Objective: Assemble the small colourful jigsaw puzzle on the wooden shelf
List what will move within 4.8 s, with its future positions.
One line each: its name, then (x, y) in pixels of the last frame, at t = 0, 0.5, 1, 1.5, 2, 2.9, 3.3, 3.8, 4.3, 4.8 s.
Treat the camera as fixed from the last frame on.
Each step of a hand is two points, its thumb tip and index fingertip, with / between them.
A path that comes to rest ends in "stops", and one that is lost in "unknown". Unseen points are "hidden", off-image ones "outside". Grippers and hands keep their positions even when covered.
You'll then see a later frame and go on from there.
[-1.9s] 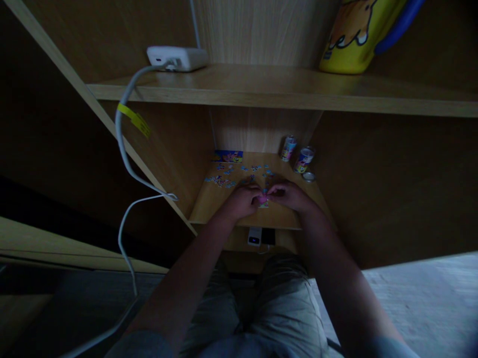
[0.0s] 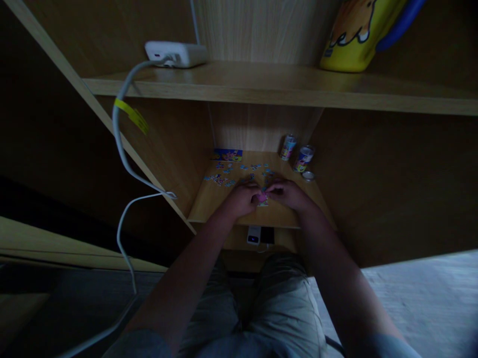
small blue patterned jigsaw piece: hidden hidden hidden hidden hidden hidden (225, 190) (238, 188) (266, 183) (270, 180)
left hand: (257, 198)/(263, 201) (256, 196)/(263, 198) (256, 195)/(260, 197) (256, 194)/(260, 197) (224, 189)/(225, 180) (231, 196)/(231, 198) (231, 195)/(232, 196) (237, 190)/(238, 192) (264, 186)/(264, 185) (264, 196)/(266, 200)
right hand: (265, 194)/(265, 196) (273, 181)/(273, 183) (273, 181)/(272, 183) (273, 182)/(272, 183) (273, 181)/(273, 184) (272, 182)/(271, 184) (273, 184)/(268, 185) (272, 181)/(268, 180) (267, 183)/(266, 185) (271, 179)/(269, 181)

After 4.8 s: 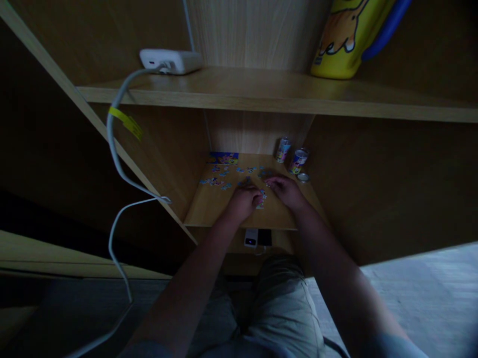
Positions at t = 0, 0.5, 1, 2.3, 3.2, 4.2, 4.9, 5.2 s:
small blue patterned jigsaw piece: (266, 183) (265, 192) stops
left hand: (261, 198)/(262, 203) (261, 199)/(264, 203) (262, 199)/(263, 202) (261, 198)/(262, 203) (237, 181)/(238, 179) (226, 210)/(227, 210) (225, 198)/(218, 183) (221, 199)/(219, 191)
right hand: (268, 182)/(265, 184) (266, 189)/(266, 192) (266, 191)/(266, 193) (265, 191)/(267, 193) (282, 177)/(280, 177) (281, 181)/(279, 181) stops

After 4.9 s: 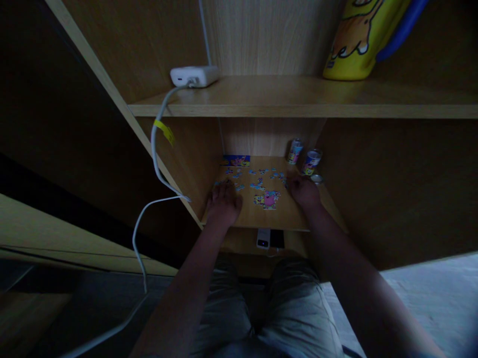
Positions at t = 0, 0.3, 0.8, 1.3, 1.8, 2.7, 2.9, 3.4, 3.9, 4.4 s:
small pale multicoloured jigsaw piece: (228, 187) (228, 189) (238, 199) (244, 202) (247, 200) (279, 191) (281, 193) (278, 194) (277, 194) (281, 190)
left hand: (239, 198)/(232, 184) (235, 199)/(233, 192) (233, 199)/(236, 201) (241, 203)/(245, 201) (246, 202)/(245, 203) (267, 199)/(274, 203) stops
right hand: (293, 182)/(291, 183) (293, 182)/(292, 183) (293, 182)/(291, 183) (292, 182)/(291, 183) (290, 181)/(285, 182) (277, 190)/(279, 188) (278, 190)/(280, 191) (277, 192)/(279, 193) (278, 193)/(278, 195) (279, 186)/(282, 193)

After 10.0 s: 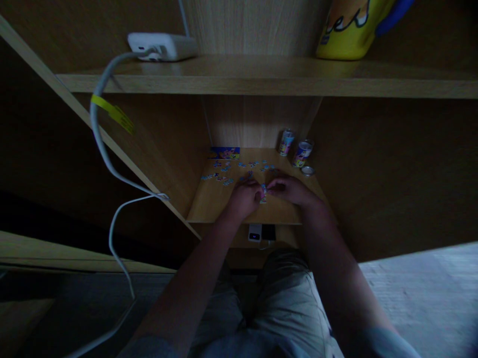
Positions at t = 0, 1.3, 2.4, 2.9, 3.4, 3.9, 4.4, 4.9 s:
small blue and pink jigsaw piece: (218, 178) (221, 178) (268, 181) (268, 184) stops
left hand: (259, 193)/(263, 199) (223, 182)/(226, 181) (265, 182)/(267, 182) (261, 194)/(265, 196) stops
right hand: (267, 192)/(267, 191) (270, 179)/(275, 186) (268, 183)/(267, 187) (271, 182)/(274, 188) (269, 185)/(272, 191) (268, 187)/(273, 190) (271, 179)/(273, 187) (265, 187)/(269, 190)

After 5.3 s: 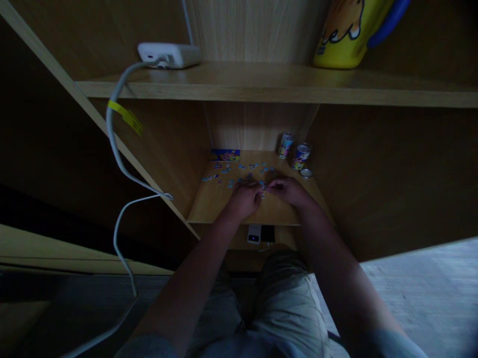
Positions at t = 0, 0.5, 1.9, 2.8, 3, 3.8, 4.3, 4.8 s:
small colourful jigsaw piece: hidden (219, 181) (221, 182) (238, 181) (260, 183) (269, 186) (271, 192) (270, 191)
left hand: (258, 194)/(264, 195) (259, 194)/(264, 195) (238, 185)/(241, 179) (237, 182)/(240, 181) (258, 184)/(261, 183) (260, 189)/(266, 192) stops

